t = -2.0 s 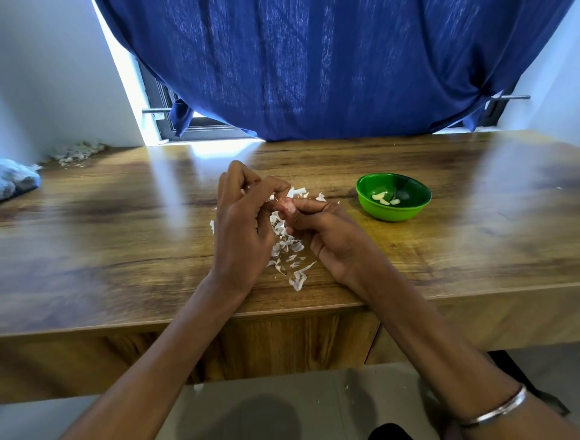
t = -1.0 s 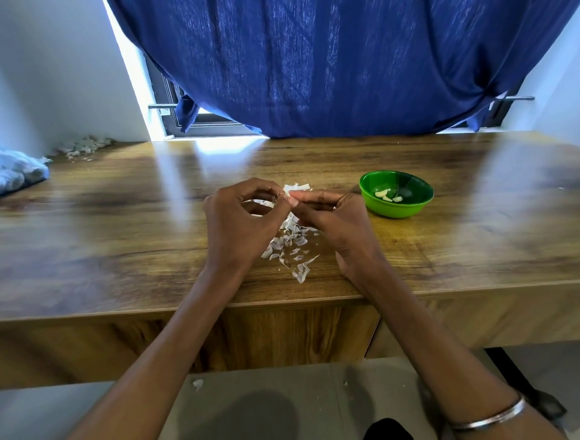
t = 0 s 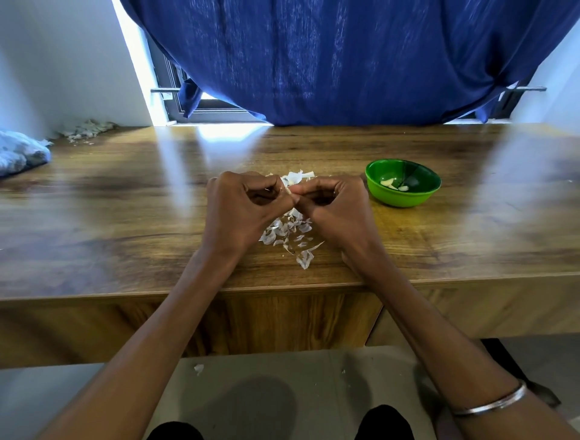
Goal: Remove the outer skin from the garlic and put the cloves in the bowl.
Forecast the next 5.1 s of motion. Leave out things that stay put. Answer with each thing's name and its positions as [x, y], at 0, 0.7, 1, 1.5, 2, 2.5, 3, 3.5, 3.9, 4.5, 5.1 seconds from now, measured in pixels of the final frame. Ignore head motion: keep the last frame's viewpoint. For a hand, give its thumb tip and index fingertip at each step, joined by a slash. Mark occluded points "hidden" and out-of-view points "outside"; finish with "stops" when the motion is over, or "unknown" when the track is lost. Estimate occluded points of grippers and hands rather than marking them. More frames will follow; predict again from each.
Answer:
left hand: [293, 192]/[290, 186] [287, 197]/[285, 201] [291, 197]/[283, 183] [279, 187]/[285, 186] [284, 184]/[288, 185] [288, 186]/[290, 188] [292, 178]/[292, 181] [290, 187]/[290, 195] [297, 189]/[287, 195] [280, 198]/[284, 190] [294, 194]/[289, 187]
right hand: [291, 200]/[291, 189] [293, 203]/[285, 194] [292, 204]/[289, 195] [297, 194]/[294, 183] [297, 189]/[294, 177] [295, 189]/[295, 182] [296, 190]/[297, 182] [296, 194]/[293, 190] [295, 193]/[294, 186] [305, 192]/[300, 178] [301, 190]/[299, 184]

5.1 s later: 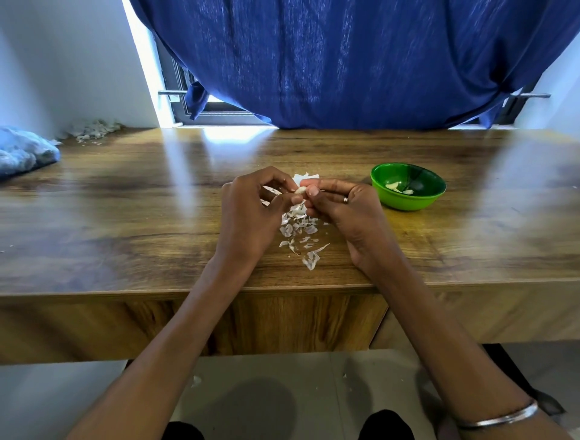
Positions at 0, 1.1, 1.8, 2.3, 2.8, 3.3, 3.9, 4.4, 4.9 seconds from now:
garlic clove: [301, 191] [293, 194] [293, 191] [296, 182] [301, 181] [298, 184] [295, 177] stops
left hand: [300, 195]/[296, 188] [287, 197]/[299, 203] [280, 198]/[294, 207] [289, 177]/[299, 203] [299, 187]/[294, 182] [288, 187]/[293, 186] [276, 187]/[291, 182] [295, 174]/[291, 175] [287, 184]/[292, 181]
right hand: [308, 192]/[306, 186] [292, 200]/[297, 194] [299, 196]/[298, 184] [301, 183]/[298, 172] [300, 190]/[303, 187] [299, 193]/[299, 189] [297, 184]/[298, 180] [304, 181]/[302, 171] [297, 182]/[299, 183]

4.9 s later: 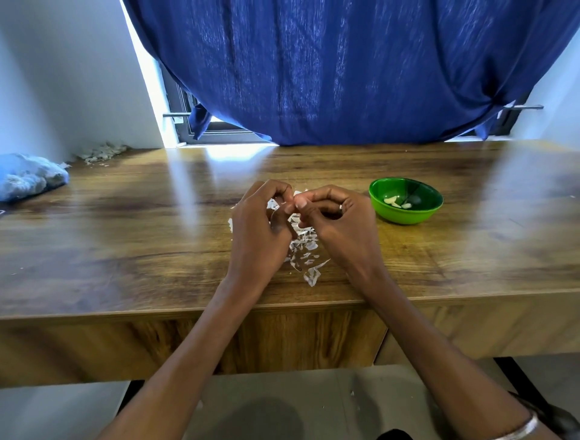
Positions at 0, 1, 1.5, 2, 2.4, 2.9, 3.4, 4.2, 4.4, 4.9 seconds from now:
garlic clove: [295, 195] [297, 197] [296, 201] [301, 205] [299, 205] [302, 202] stops
left hand: [287, 202]/[291, 199] [286, 208]/[291, 201] [285, 208]/[284, 186] [284, 204]/[283, 192] [287, 201]/[285, 191] [294, 199]/[299, 196] [297, 202]/[301, 201] [304, 202]/[299, 201] [293, 207]/[297, 202] [297, 208]/[301, 202]
right hand: [297, 200]/[298, 200] [301, 198]/[302, 208] [304, 200]/[301, 197] [307, 199]/[301, 202] [301, 208]/[298, 200] [306, 206]/[304, 199] stops

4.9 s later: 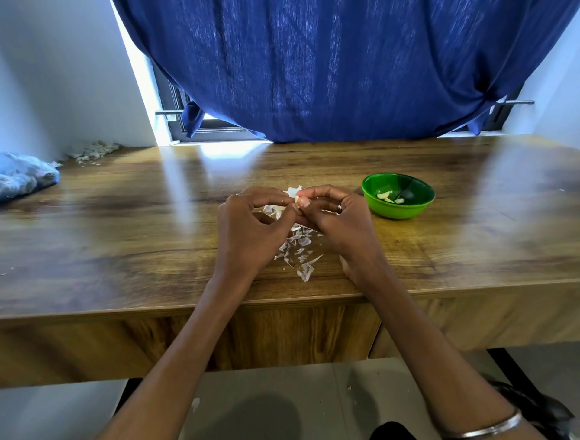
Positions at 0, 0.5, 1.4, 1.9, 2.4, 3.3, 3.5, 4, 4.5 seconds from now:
left hand: [289, 204]/[294, 198] [283, 200]/[286, 196] [297, 204]/[290, 205] [288, 204]/[288, 204] [294, 206]/[288, 207] [292, 209]/[286, 210] [293, 210]/[286, 212] [288, 207]/[291, 211] [279, 190]/[287, 203]
right hand: [301, 205]/[299, 198] [294, 209]/[292, 199] [293, 212]/[290, 203] [295, 208]/[291, 197] [293, 210]/[291, 197] [292, 213]/[290, 199] [292, 214]/[289, 199] [295, 210]/[294, 199] [307, 200]/[302, 191]

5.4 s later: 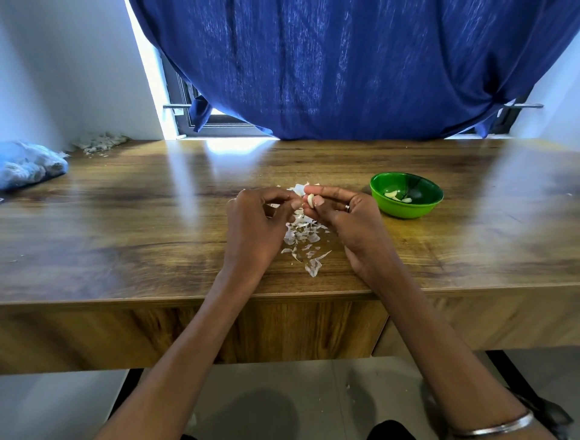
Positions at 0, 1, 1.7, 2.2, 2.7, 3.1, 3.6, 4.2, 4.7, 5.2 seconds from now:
garlic clove: [311, 201] [300, 198] [298, 197] [297, 190] [298, 198] [296, 192] [296, 192] [302, 191] stops
left hand: [301, 202]/[301, 196] [294, 199]/[297, 194] [284, 201]/[294, 195] [283, 196]/[290, 189] [284, 207]/[296, 197] [282, 206]/[293, 194] [279, 207]/[291, 196] [285, 199]/[293, 193] [293, 182]/[282, 174] [295, 186]/[291, 177]
right hand: [313, 202]/[307, 190] [302, 204]/[302, 194] [300, 203]/[300, 192] [299, 201]/[299, 191] [300, 206]/[300, 193] [301, 201]/[299, 190] [299, 199]/[298, 193] [306, 195]/[302, 190] [304, 197]/[300, 186] [308, 193]/[304, 184]

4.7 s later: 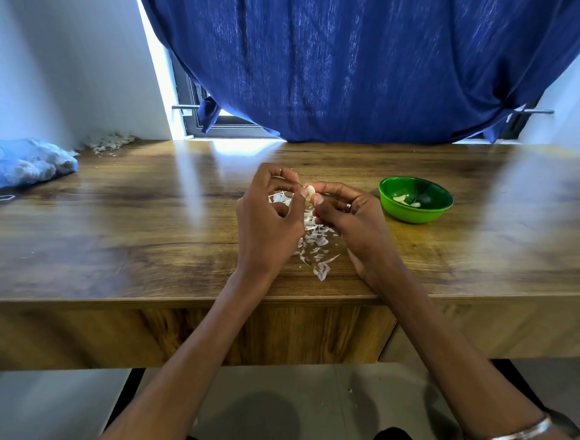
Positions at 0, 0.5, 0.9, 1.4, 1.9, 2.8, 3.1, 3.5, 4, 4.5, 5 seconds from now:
garlic clove: [310, 191] [312, 190] [311, 190] [310, 190] [309, 192] [311, 192] [312, 192] [315, 192] [312, 191] [326, 188] [330, 185]
left hand: [303, 185]/[293, 177] [305, 189]/[301, 179] [304, 191]/[303, 179] [309, 196]/[304, 193] [306, 197]/[311, 203] [303, 192]/[305, 194] [306, 192]/[302, 195] [308, 196]/[302, 200] [305, 194]/[298, 200] [292, 194]/[295, 187] [301, 203]/[290, 191]
right hand: [313, 200]/[310, 189] [318, 196]/[313, 187] [317, 193]/[314, 185] [311, 196]/[314, 186] [308, 201]/[313, 191] [312, 200]/[313, 189] [317, 197]/[311, 185] [323, 196]/[316, 184] [313, 197]/[309, 189] [327, 194]/[325, 182] [331, 195]/[330, 182]

